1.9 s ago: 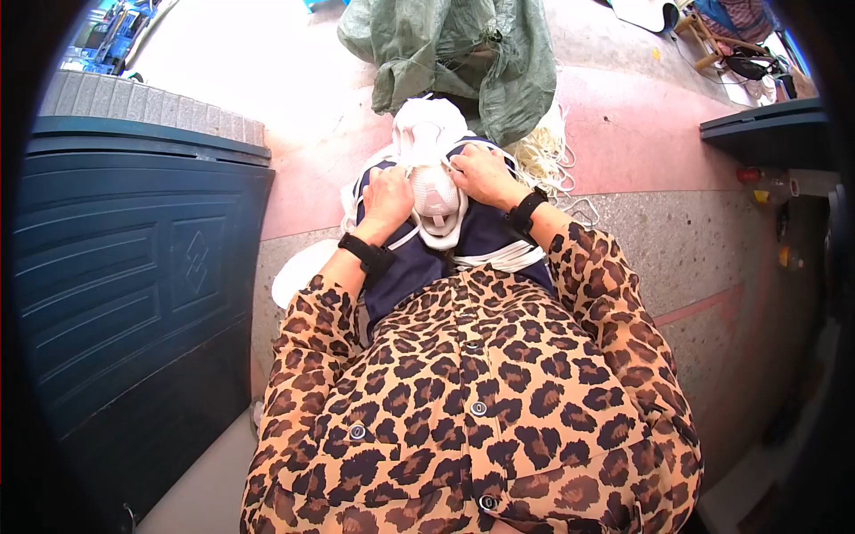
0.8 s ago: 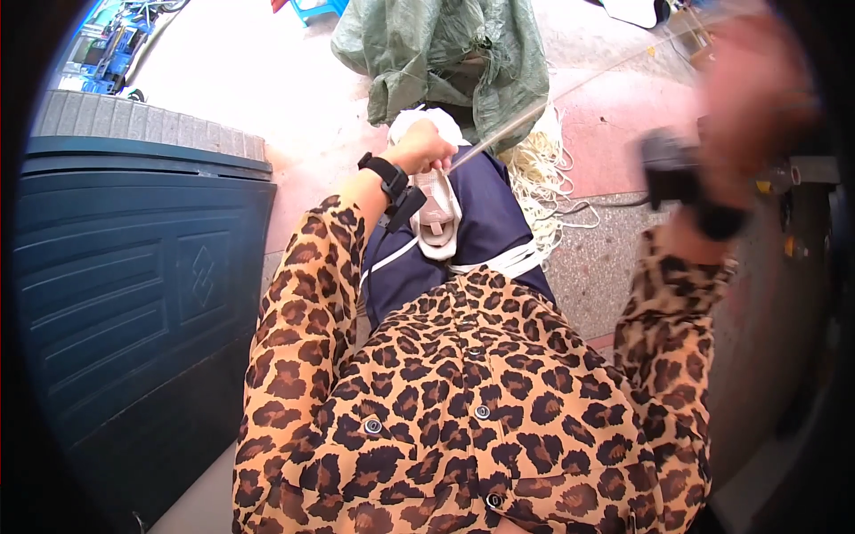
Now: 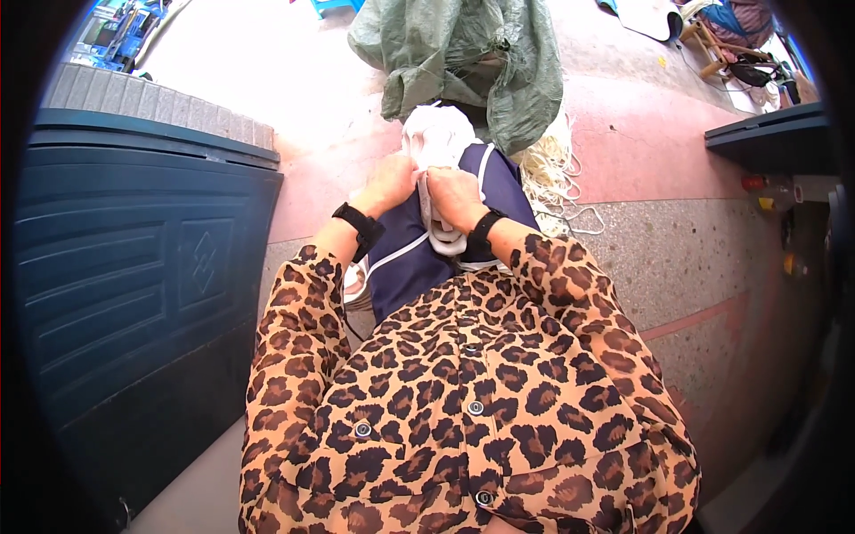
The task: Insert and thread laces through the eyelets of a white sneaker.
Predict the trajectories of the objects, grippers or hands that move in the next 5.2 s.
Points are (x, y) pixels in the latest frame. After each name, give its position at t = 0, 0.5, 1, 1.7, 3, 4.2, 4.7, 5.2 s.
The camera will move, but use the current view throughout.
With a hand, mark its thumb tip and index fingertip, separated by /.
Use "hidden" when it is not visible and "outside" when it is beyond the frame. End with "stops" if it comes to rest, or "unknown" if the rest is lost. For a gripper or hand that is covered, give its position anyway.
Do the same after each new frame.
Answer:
white sneaker upper: (436, 167) (439, 184) (443, 184) stops
white shoelace: (425, 171) (474, 125) (483, 137) (443, 169) stops
left hand: (417, 174)/(411, 175) (396, 166)/(396, 165) (268, 91)/(263, 112) (414, 183)/(417, 187) (415, 190)/(415, 181) (428, 194)/(429, 189) (433, 184)/(432, 182) (438, 179)/(430, 168)

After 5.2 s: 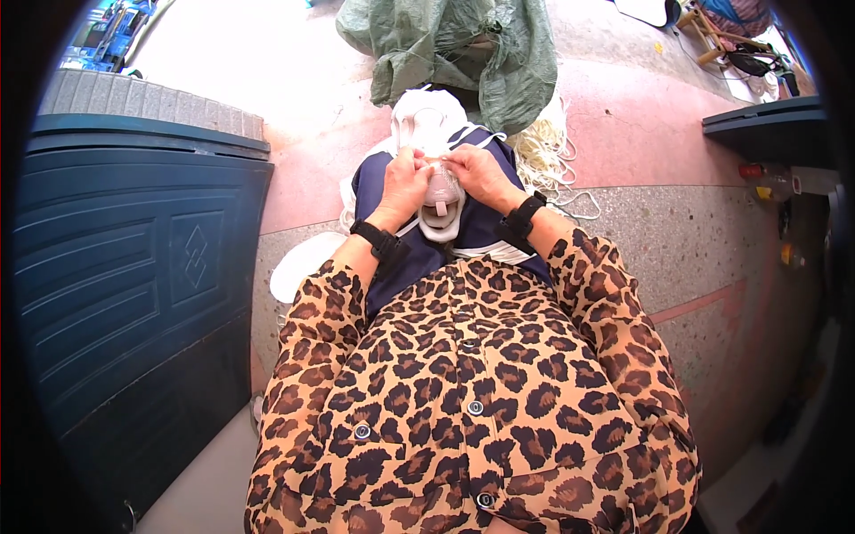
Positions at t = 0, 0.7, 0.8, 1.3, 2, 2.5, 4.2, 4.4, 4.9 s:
white shoelace: (436, 159) (462, 152) (451, 146) (448, 141) (424, 161) (410, 169) (467, 168) (461, 171) (431, 165)
left hand: (430, 168)/(421, 157) (462, 134)/(453, 140) (457, 128)/(449, 136) (446, 129)/(443, 129) (416, 184)/(412, 174) (350, 175)/(357, 176) (409, 178)/(398, 167) (377, 207)/(372, 207) (306, 181)/(317, 162)
right hand: (448, 165)/(443, 160) (463, 153)/(456, 146) (455, 168)/(451, 164) (443, 172)/(441, 169) (441, 164)/(438, 151) (449, 149)/(443, 139) (651, 170)/(646, 173) (672, 186)/(665, 186) (527, 121)/(526, 116)

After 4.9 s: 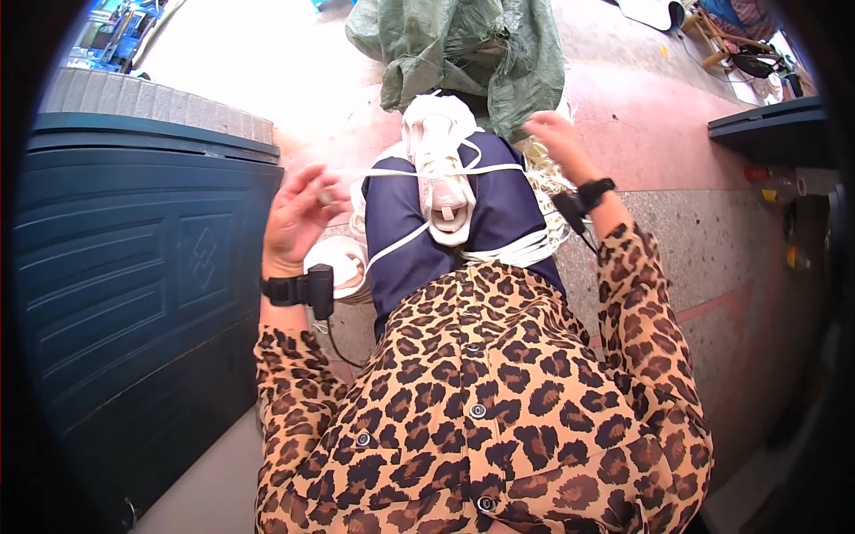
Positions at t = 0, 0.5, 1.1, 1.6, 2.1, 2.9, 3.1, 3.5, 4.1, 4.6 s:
white shoelace: (441, 172) (433, 171) (394, 182) (435, 173) (443, 173) (439, 170) (440, 167) (441, 171) (486, 154) (500, 161)
left hand: (317, 187)/(328, 169) (325, 182)/(330, 158) (201, 220)/(204, 210) (392, 182)/(390, 180) (425, 193)/(423, 191) (410, 180)/(408, 183) (414, 182)/(411, 186) (430, 188)/(417, 190) (475, 156)/(477, 128) (439, 149)/(436, 139)
right hand: (534, 129)/(534, 123) (478, 143)/(478, 141) (477, 167)/(482, 165) (477, 175)/(483, 178) (476, 179)/(471, 176) (477, 174)/(474, 170) (476, 177)/(470, 173) (473, 181)/(469, 176) (469, 208)/(469, 202) (692, 76)/(668, 69)

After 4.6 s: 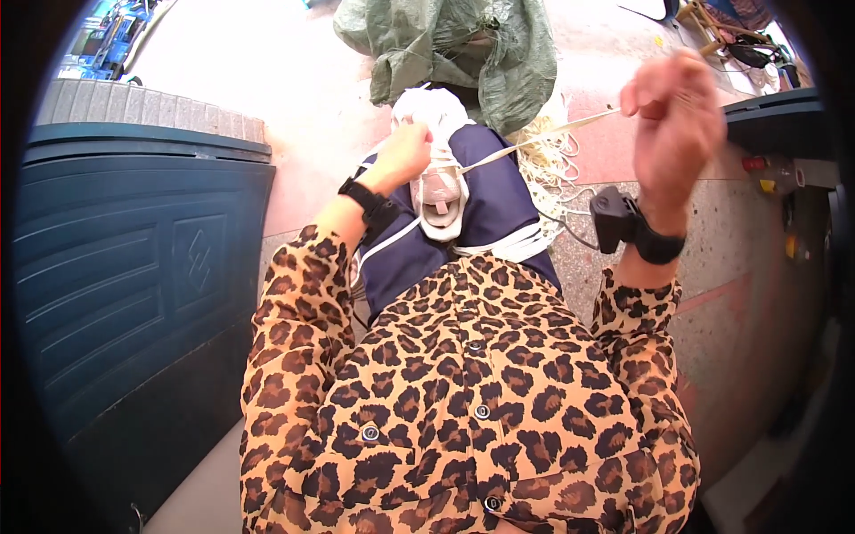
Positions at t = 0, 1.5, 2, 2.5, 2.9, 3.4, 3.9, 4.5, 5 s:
white sneaker upper: (437, 174) (433, 173) (431, 148) (437, 168) (434, 167) (431, 168) (422, 165) (419, 158) (415, 161)
white shoelace: (488, 159) (460, 128) (473, 128) (444, 145) (418, 164) (431, 167) (423, 164) (423, 163) (415, 160)
left hand: (431, 148)/(429, 138) (363, 123)/(378, 127) (460, 170)/(448, 166) (396, 144)/(398, 132) (264, 137)/(272, 119) (406, 197)/(408, 194) (396, 189)/(394, 193) (407, 183)/(403, 185) (396, 187)/(397, 179)
right hand: (673, 69)/(648, 64) (573, 23)/(559, 18) (569, 30)/(551, 22) (498, 133)/(492, 131) (476, 179)/(477, 179) (474, 183)/(472, 183) (459, 178)/(465, 181) (458, 182)/(451, 177) (451, 175)/(452, 175)

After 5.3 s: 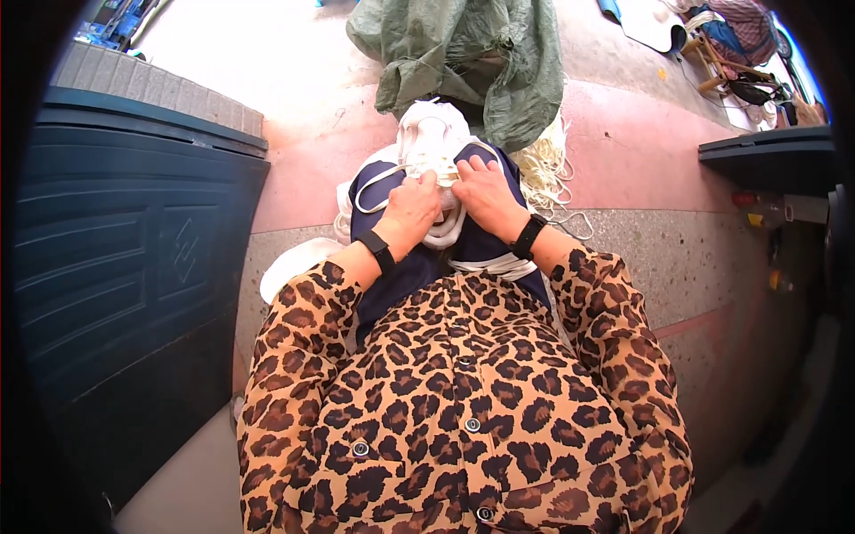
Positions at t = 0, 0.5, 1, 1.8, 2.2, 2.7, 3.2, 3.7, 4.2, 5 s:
white sneaker upper: (295, 267) (295, 267) (306, 271) (312, 230) (296, 248) (294, 250) (298, 248) (325, 226) (364, 196) (447, 179)
white shoelace: hidden hidden hidden (501, 264) (387, 274) (377, 302) (391, 285) (409, 280) (426, 275) (460, 269)
left hand: (427, 198)/(425, 193) (315, 187)/(308, 183) (265, 284)/(261, 281) (267, 219)/(273, 215) (264, 219)/(280, 210) (281, 190)/(292, 189) (300, 199)/(292, 179) (312, 211)/(307, 185) (331, 243)/(330, 236) (431, 234)/(432, 213)
right hand: (464, 196)/(465, 196) (492, 169)/(493, 162) (477, 262)/(484, 257) (519, 262)/(521, 258) (404, 276)/(413, 266) (390, 302)/(398, 289) (397, 293)/(381, 278) (350, 256)/(351, 241) (397, 205)/(407, 214) (478, 220)/(470, 229)

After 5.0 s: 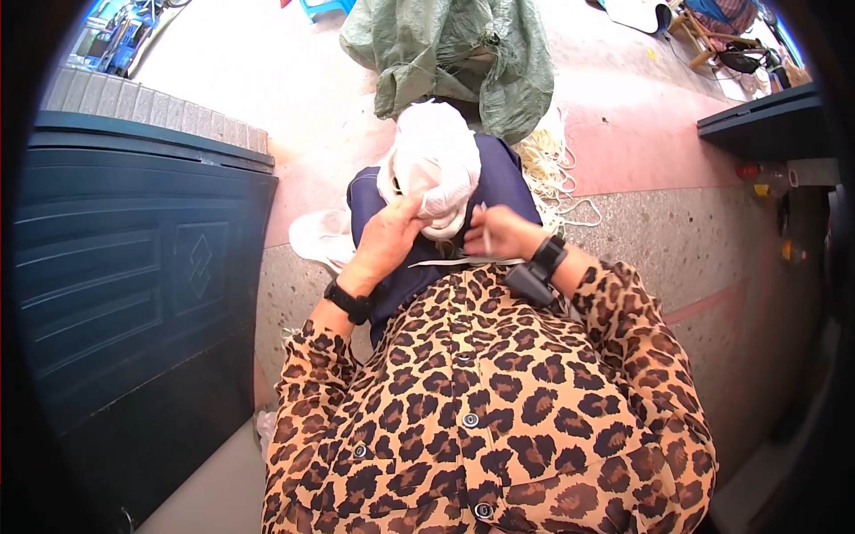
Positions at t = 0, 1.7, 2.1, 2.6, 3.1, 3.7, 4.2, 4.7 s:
white sneaker upper: (434, 167) (438, 194) (436, 195) (437, 196) (438, 197) (439, 197) (436, 197) (429, 194)
white shoelace: (461, 260) (450, 166) (446, 171) (430, 162) (429, 160) (428, 170) (426, 159) (401, 171)
left hand: (426, 225)/(426, 204) (425, 175)/(416, 174) (426, 173)/(416, 172) (429, 172)/(419, 172) (428, 170)/(419, 172) (424, 176)/(414, 171) (419, 174)/(415, 171) (100, 304)/(98, 303)
right hand: (474, 209)/(468, 220) (450, 163)/(453, 170) (451, 171)/(451, 171) (447, 169)/(445, 165) (449, 171)/(445, 166) (446, 166)/(437, 163) (438, 166)/(430, 153) (632, 156)/(623, 142)

